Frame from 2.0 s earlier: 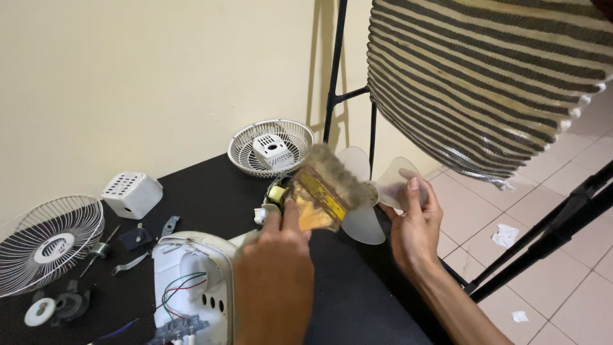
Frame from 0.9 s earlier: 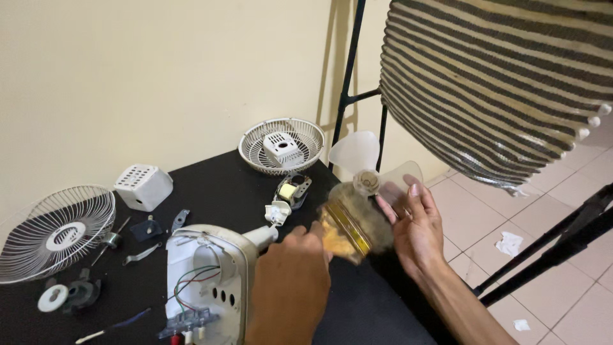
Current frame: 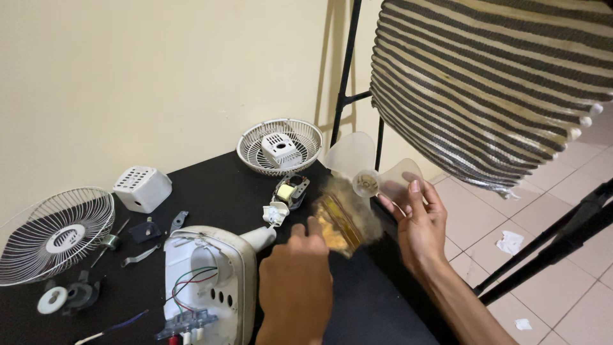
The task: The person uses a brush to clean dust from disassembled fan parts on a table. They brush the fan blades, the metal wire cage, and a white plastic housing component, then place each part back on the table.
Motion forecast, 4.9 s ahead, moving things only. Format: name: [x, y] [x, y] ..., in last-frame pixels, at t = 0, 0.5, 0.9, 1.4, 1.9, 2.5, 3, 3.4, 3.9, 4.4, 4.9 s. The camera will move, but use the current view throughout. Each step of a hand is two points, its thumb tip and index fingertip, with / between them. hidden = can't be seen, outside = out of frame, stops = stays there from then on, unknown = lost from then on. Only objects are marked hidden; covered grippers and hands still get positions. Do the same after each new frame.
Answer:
wide paintbrush with yellow wooden handle: [335, 226] [320, 217] [335, 226] [345, 236] [330, 226] [315, 216] [323, 226] [326, 230] [325, 236] [316, 234] [317, 235]
translucent three-blade fan propeller: [366, 183] [359, 186] [360, 186] [365, 186] [367, 185] [376, 180] [368, 190] [365, 194] [367, 193] [370, 192] [381, 184]
left hand: [320, 267]/[308, 222] [314, 243]/[298, 227] [320, 264]/[305, 223] [330, 258]/[318, 223] [312, 254]/[299, 217] [301, 255]/[288, 213] [301, 258]/[295, 220] [313, 249]/[303, 223] [306, 272]/[296, 233] [303, 258]/[296, 244] [302, 265]/[296, 244]
right hand: [415, 184]/[401, 175] [408, 184]/[394, 178] [406, 187]/[392, 178] [412, 187]/[398, 180] [416, 186]/[400, 178] [425, 182]/[411, 176] [414, 183]/[402, 179] [411, 185]/[398, 182] [414, 184]/[400, 180] [417, 183]/[404, 179] [431, 179]/[416, 174]

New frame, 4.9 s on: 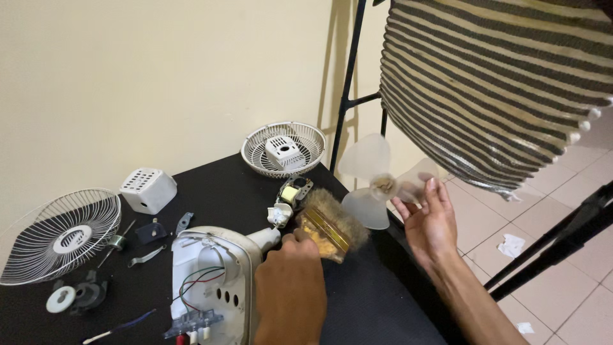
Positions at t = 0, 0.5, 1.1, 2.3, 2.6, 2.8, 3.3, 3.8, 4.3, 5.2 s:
wide paintbrush with yellow wooden handle: [321, 237] [320, 216] [353, 263] [348, 257] [346, 253] [357, 236] [409, 214] [389, 222] [406, 194] [389, 212]
translucent three-blade fan propeller: [383, 186] [395, 183] [363, 202] [284, 202] [283, 201] [284, 200] [300, 205] [302, 211] [319, 216] [313, 209]
left hand: [306, 266]/[300, 245] [310, 270]/[292, 200] [355, 288]/[330, 246] [282, 198]/[291, 204] [281, 198]/[290, 198] [285, 199]/[290, 194] [299, 199]/[308, 205] [303, 206]/[305, 215] [322, 211]/[313, 216] [317, 208]/[306, 215]
right hand: [432, 182]/[418, 176] [436, 179]/[432, 167] [407, 187]/[392, 185] [355, 296]/[325, 273] [345, 285]/[329, 256] [355, 254]/[338, 230] [424, 206]/[422, 189] [389, 220]/[380, 192] [413, 196]/[415, 169] [393, 205]/[384, 189]

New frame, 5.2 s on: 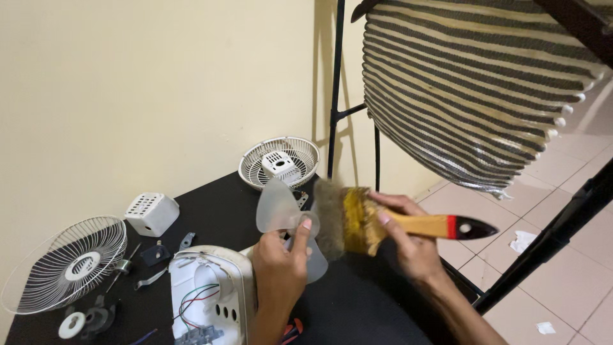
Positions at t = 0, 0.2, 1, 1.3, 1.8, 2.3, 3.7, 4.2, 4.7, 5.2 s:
wide paintbrush with yellow wooden handle: [377, 222] [369, 234] [366, 236] [386, 215] [367, 240] [389, 217] [379, 217] [370, 234] [393, 214] [372, 239]
translucent three-blade fan propeller: [304, 225] [298, 225] [291, 221] [302, 222] [287, 217] [298, 225] [309, 237] [306, 237] [314, 241] [296, 226]
left hand: [307, 224]/[298, 231] [300, 223]/[295, 230] [293, 219]/[287, 230] [303, 222]/[296, 232] [287, 216]/[288, 216] [298, 221]/[297, 226] [313, 234]/[299, 244] [309, 232]/[301, 236] [315, 237]/[301, 245] [293, 221]/[296, 228]
right hand: [381, 215]/[371, 200] [374, 227]/[363, 211] [374, 229]/[363, 212] [392, 210]/[390, 193] [373, 232]/[365, 216] [393, 211]/[392, 195] [388, 210]/[383, 194] [377, 223]/[368, 209] [397, 206]/[394, 191] [381, 232]/[368, 217]

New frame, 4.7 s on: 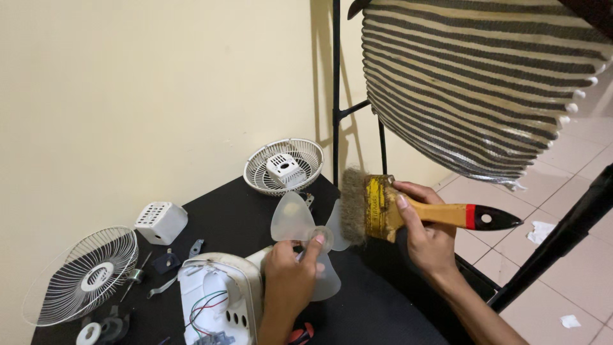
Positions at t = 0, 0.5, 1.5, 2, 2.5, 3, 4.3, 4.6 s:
wide paintbrush with yellow wooden handle: [397, 210] [377, 236] [368, 234] [384, 219] [376, 221] [380, 222] [387, 210] [374, 222]
translucent three-blade fan propeller: [319, 240] [300, 226] [301, 226] [316, 231] [309, 230] [317, 233] [312, 237] [304, 223]
left hand: [320, 236]/[307, 244] [297, 222]/[301, 228] [302, 224]/[304, 234] [317, 229]/[316, 243] [311, 227]/[308, 233] [316, 231]/[307, 231] [318, 232]/[310, 255] [306, 221]/[303, 231]
right hand: [401, 201]/[398, 186] [386, 228]/[373, 214] [374, 231]/[368, 213] [389, 215]/[384, 200] [379, 218]/[375, 201] [385, 216]/[381, 202] [387, 206]/[386, 192] [358, 225]/[356, 206]

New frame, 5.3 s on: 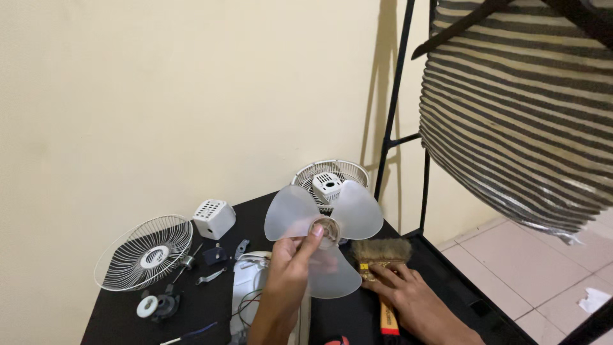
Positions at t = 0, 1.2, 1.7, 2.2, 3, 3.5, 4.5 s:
wide paintbrush with yellow wooden handle: [385, 284] [372, 272] stops
translucent three-blade fan propeller: [324, 232] [308, 182] [269, 207] [268, 217] [268, 210] stops
left hand: [318, 227]/[333, 237] [213, 235]/[219, 228] [204, 275]/[210, 277] [196, 275]/[207, 275] [188, 274]/[204, 278] [196, 275]/[205, 280] [123, 275]/[123, 275]
right hand: [395, 300]/[363, 278] [329, 204]/[324, 202] [287, 208]/[280, 211] [283, 213]/[279, 216] [271, 204]/[287, 202] [263, 219]/[265, 218] [255, 229]/[260, 236]

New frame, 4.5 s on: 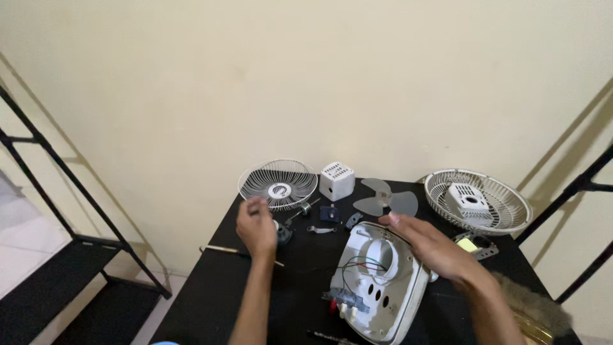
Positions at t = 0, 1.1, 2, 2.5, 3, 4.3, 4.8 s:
wide paintbrush with yellow wooden handle: [527, 328] [527, 328] [527, 328] [527, 328] [500, 321] [443, 188] [408, 197]
white wire fan grille with round center badge: [279, 190] [262, 176] [378, 173] [409, 192] [425, 196] [305, 161] [271, 170]
left hand: [263, 203]/[261, 203] [245, 198]/[246, 193] [339, 218]/[337, 185] [348, 194]/[352, 189] [362, 192]/[378, 189] [255, 177]/[279, 176] [235, 166]/[249, 167]
right hand: [394, 216]/[386, 223] [415, 204]/[399, 217] [441, 210]/[448, 180] [488, 292]/[476, 244] outside/[475, 318] [450, 202]/[445, 183] [422, 201]/[417, 194]

